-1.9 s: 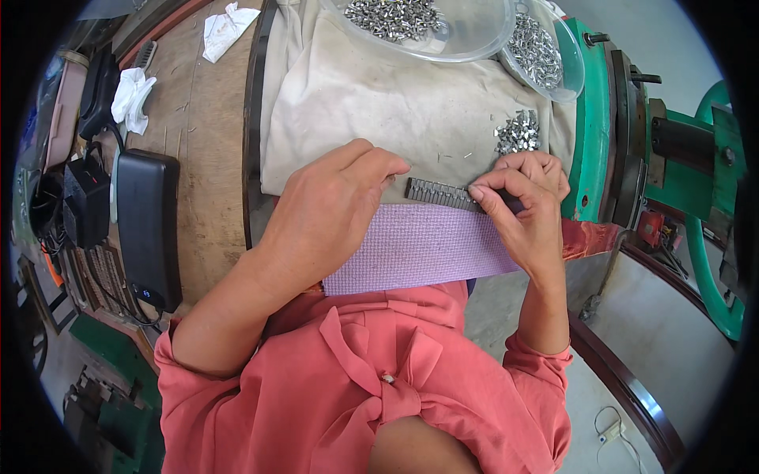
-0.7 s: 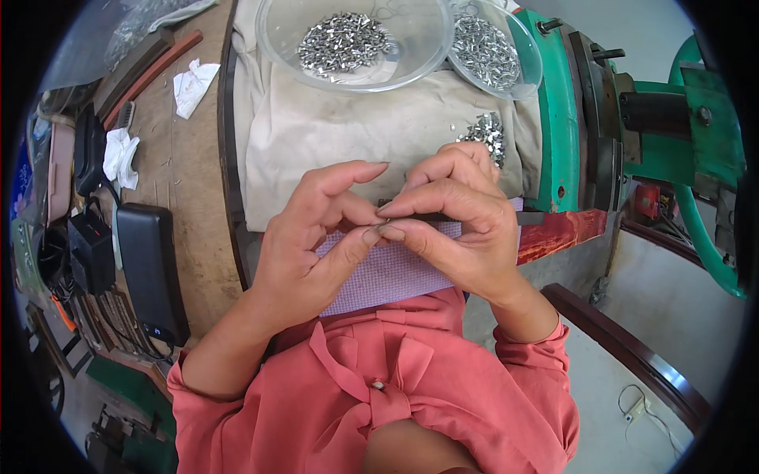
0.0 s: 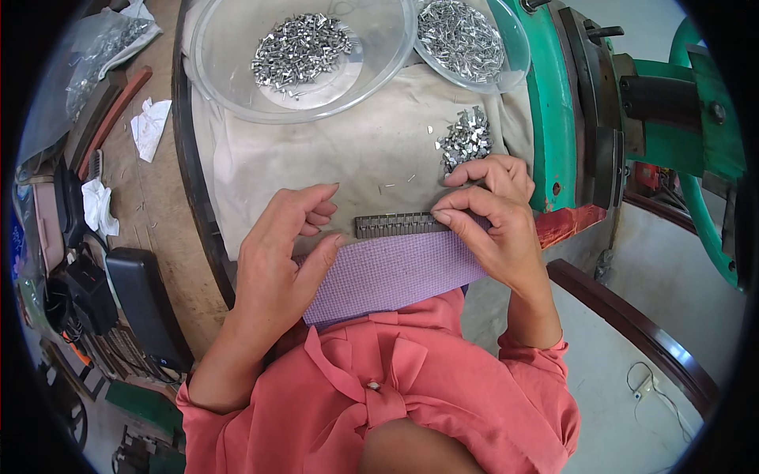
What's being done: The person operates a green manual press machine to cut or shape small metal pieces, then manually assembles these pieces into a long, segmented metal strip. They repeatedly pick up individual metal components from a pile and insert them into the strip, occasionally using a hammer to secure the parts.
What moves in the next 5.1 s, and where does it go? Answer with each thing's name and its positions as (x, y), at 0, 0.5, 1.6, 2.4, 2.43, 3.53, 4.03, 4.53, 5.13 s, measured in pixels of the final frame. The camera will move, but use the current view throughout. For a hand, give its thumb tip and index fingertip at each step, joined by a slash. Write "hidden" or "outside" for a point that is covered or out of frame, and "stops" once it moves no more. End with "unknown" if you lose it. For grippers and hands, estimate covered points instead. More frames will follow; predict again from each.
left hand: (331, 240)/(332, 185) (336, 249)/(336, 199) (335, 247)/(339, 203) (334, 246)/(337, 205) (333, 245)/(337, 204) (333, 247)/(336, 208) (334, 248)/(337, 208) stops
right hand: (441, 219)/(444, 212) (438, 217)/(441, 205) (420, 190)/(426, 178) (475, 170)/(472, 163) (477, 171)/(473, 162) (439, 213)/(442, 203) (451, 214)/(452, 204) (454, 231)/(458, 220) (445, 213)/(448, 202)

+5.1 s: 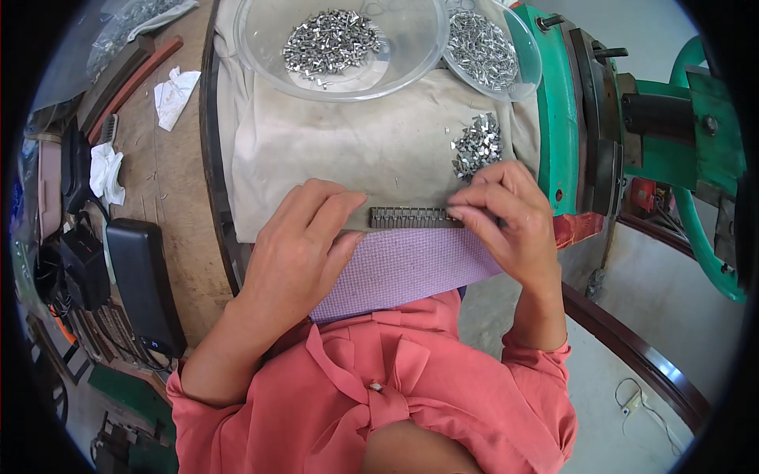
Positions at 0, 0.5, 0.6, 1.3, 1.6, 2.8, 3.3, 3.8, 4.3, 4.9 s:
left hand: (349, 238)/(357, 197) (351, 242)/(359, 200) (350, 243)/(359, 201) (341, 239)/(352, 202) (347, 240)/(357, 205) (355, 235)/(355, 216) (354, 237)/(355, 217) (351, 236)/(353, 214) stops
right hand: (454, 211)/(458, 200) (414, 192)/(418, 183) (438, 190)/(443, 179) (467, 217)/(471, 210) (463, 216)/(467, 207) (523, 229)/(529, 223) (510, 228)/(525, 214) (505, 235)/(525, 217) (508, 235)/(524, 218) (504, 247)/(518, 231)

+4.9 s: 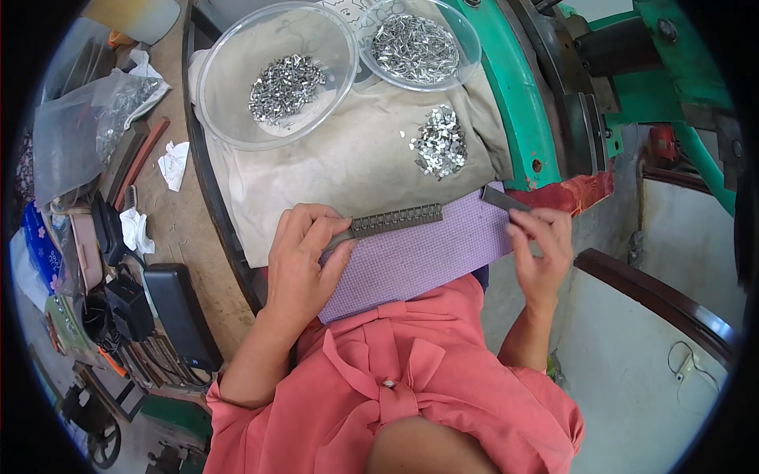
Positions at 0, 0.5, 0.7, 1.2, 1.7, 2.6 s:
flat dark metal bar: (506, 203) (506, 203) (506, 203) (509, 207) (463, 224) (389, 226)
left hand: (347, 246)/(342, 225) (347, 250)/(343, 224) (347, 250)/(343, 224) (338, 237)/(331, 224) (335, 228)/(329, 228) (349, 239)/(339, 240)
right hand: (502, 231)/(510, 212) (445, 237)/(427, 218) (451, 235)/(440, 218) (516, 226)/(526, 204) (485, 239)/(490, 216) (428, 236)/(425, 208)

